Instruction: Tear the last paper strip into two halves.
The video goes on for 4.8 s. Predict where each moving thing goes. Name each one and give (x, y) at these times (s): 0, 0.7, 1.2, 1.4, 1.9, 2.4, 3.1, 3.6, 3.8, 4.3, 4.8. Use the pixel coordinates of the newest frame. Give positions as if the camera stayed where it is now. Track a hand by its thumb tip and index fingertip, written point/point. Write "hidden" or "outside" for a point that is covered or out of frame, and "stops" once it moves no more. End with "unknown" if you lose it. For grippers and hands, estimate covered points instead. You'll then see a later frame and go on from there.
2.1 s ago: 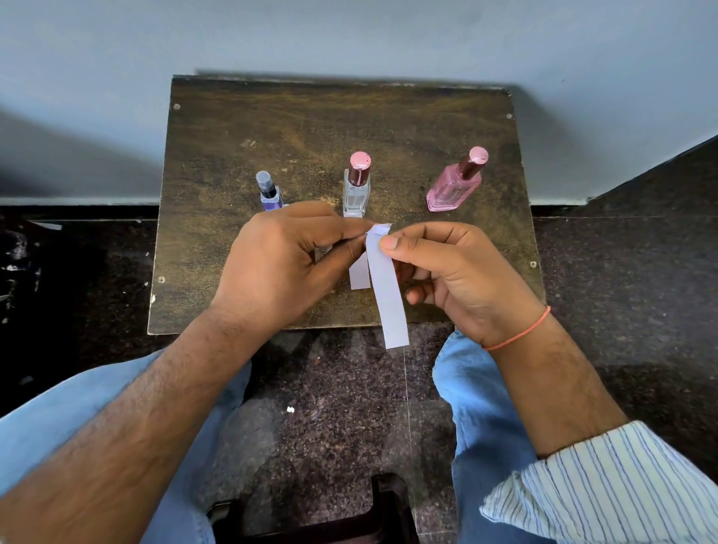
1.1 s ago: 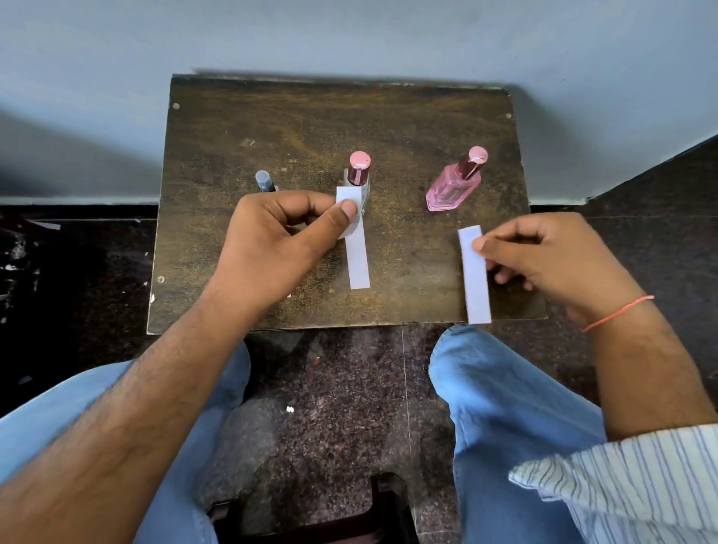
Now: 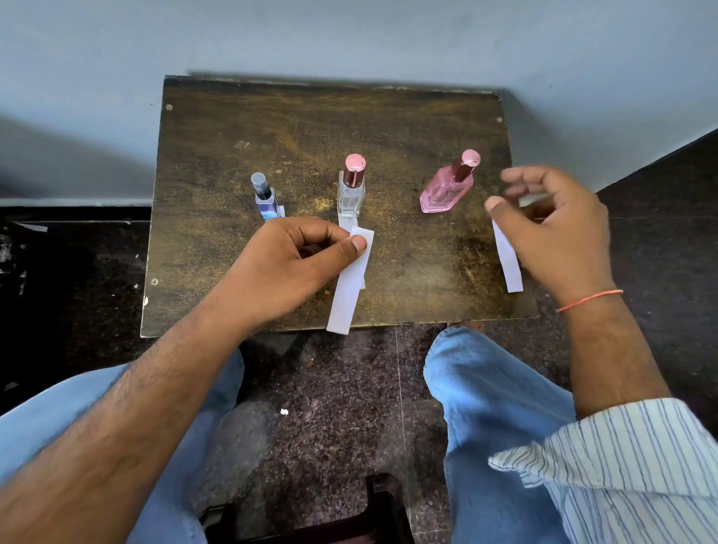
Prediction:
pink glass perfume bottle: (445, 191) (423, 224) (379, 302) (379, 308) (402, 279) (426, 251) (472, 236) (466, 237) (468, 234) (470, 232) (439, 243)
metallic pink bottle cap: (467, 164) (446, 186) (371, 248) (369, 252) (356, 230) (368, 242) (434, 228) (429, 229) (432, 226) (438, 217) (438, 217)
white paper strip with blue mark: (350, 282) (344, 270) (355, 256) (356, 262) (358, 250) (364, 255) (344, 266) (339, 265) (342, 270) stops
left hand: (358, 239)/(363, 256) (351, 261)/(367, 257) (369, 249)/(379, 232) (368, 253)/(378, 247) (347, 223)/(363, 219) (361, 236)/(373, 230) (355, 247)/(361, 234) (355, 253)/(363, 240) stops
right hand: (493, 199)/(502, 177) (429, 229)/(430, 209) (385, 298)/(373, 272) (384, 302)/(377, 285) (405, 276)/(392, 260) (373, 263)/(382, 245) (426, 241)/(439, 227) (423, 239)/(441, 225) (422, 237)/(441, 222) (422, 236)/(445, 204) (407, 263)/(417, 225)

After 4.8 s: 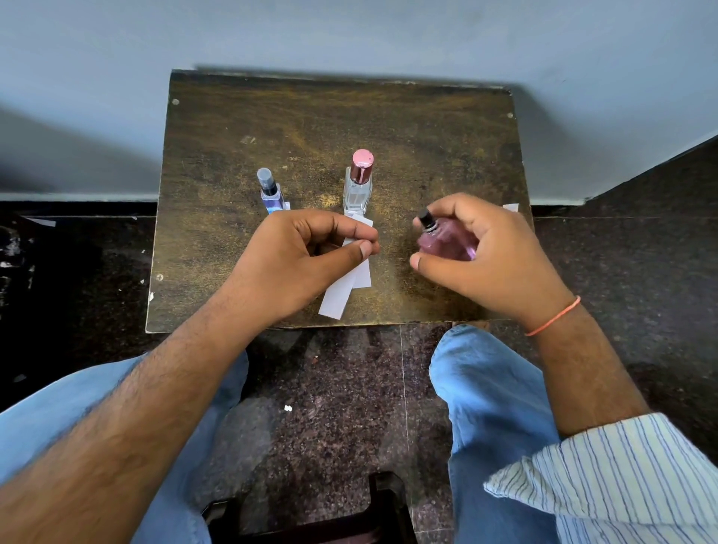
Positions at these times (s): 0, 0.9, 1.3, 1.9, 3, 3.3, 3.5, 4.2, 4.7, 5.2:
pink glass perfume bottle: (447, 241) (414, 260) (431, 285) (431, 261) hidden hidden hidden (477, 223) (471, 223) (441, 255)
metallic pink bottle cap: (446, 214) (446, 214) (446, 214) (446, 214) hidden hidden hidden (447, 215) (436, 214) (394, 255)
white paper strip with blue mark: (346, 268) (349, 260) (360, 258) (352, 268) (357, 275) (357, 275) (357, 275) (357, 269) (357, 273) (359, 285)
left hand: (364, 250)/(370, 239) (374, 251)/(379, 235) (374, 257)/(385, 225) (375, 258)/(347, 227) (372, 266)/(378, 241) (372, 268)/(378, 241) (373, 267)/(378, 241) (372, 255)/(378, 227) (368, 255)/(370, 222) (395, 255)/(393, 247)
right hand: (413, 261)/(424, 223) (381, 291)/(387, 257) (396, 278)/(386, 287) (414, 199)/(404, 256) (390, 222)/(396, 248) (395, 227)/(396, 249) (395, 225)/(393, 252) (441, 227)/(457, 209) (433, 226)/(450, 219) (396, 274)/(401, 252)

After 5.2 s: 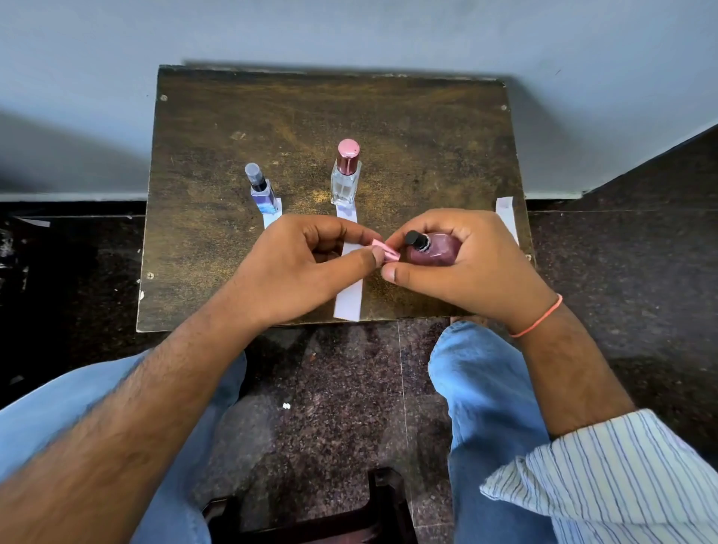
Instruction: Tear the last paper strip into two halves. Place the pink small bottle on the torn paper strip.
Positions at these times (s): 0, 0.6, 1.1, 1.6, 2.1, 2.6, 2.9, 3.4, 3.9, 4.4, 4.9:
pink glass perfume bottle: (433, 249) (428, 258) (414, 263) (452, 246) (481, 226) (507, 215) (501, 219) (520, 198) (504, 171) (466, 180) (463, 180)
metallic pink bottle cap: (385, 250) (379, 241) (389, 255) (433, 231) (472, 193) (497, 190) (488, 193) (507, 163) (487, 137) (478, 152) (481, 152)
white paper strip with blue mark: (350, 280) (341, 272) (351, 276) (370, 257) (416, 239) (455, 232) (456, 236) stops
left hand: (386, 250)/(385, 242) (371, 248)/(374, 228) (382, 264)/(385, 235) (376, 237)/(386, 210) (394, 240)/(414, 191) (445, 297)/(451, 240) (462, 308)/(461, 250) (462, 309)/(464, 257) stops
right hand: (388, 269)/(393, 247) (392, 277)/(402, 255) (372, 286)/(383, 260) (401, 266)/(410, 261) (423, 230)/(437, 220) (461, 222)/(474, 218) (463, 231)/(473, 223) (485, 199)/(505, 185) (489, 172)/(496, 156) (470, 191)/(475, 160) (481, 189)/(475, 158)

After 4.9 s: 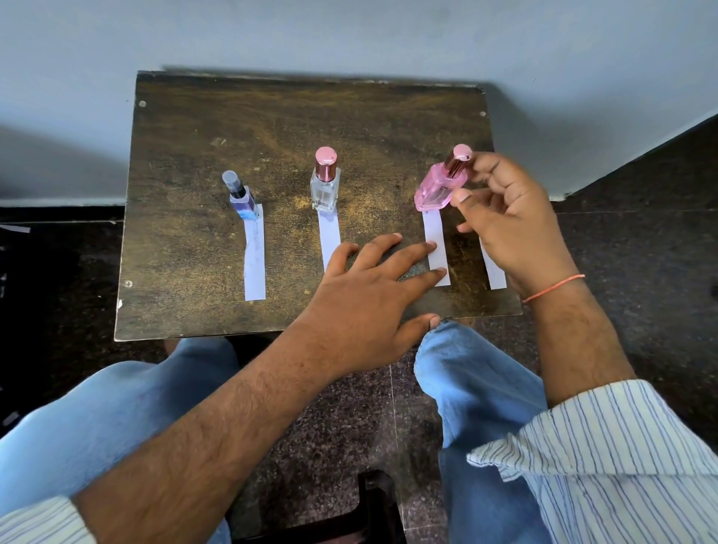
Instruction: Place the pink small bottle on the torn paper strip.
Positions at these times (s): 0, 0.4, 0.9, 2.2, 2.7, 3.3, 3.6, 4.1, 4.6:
white paper strip: (492, 260) (492, 260) (492, 260) (492, 260) (492, 260) (492, 260) (492, 260) (488, 245) (494, 237)
left hand: (440, 313)/(445, 263) (429, 311)/(436, 256) (399, 325)/(404, 275) (374, 325)/(384, 266) (368, 304)/(369, 281) (400, 290)/(410, 277) (428, 296)/(443, 280) (441, 301)/(455, 286) (433, 296)/(448, 283)
right hand: (460, 195)/(453, 164) (532, 171)/(547, 128) (378, 170)/(403, 128) (342, 204)/(335, 165) (342, 211)/(335, 162) (399, 222)/(399, 210) (482, 238)/(473, 215) (492, 260)/(488, 214) (498, 250)/(490, 206)

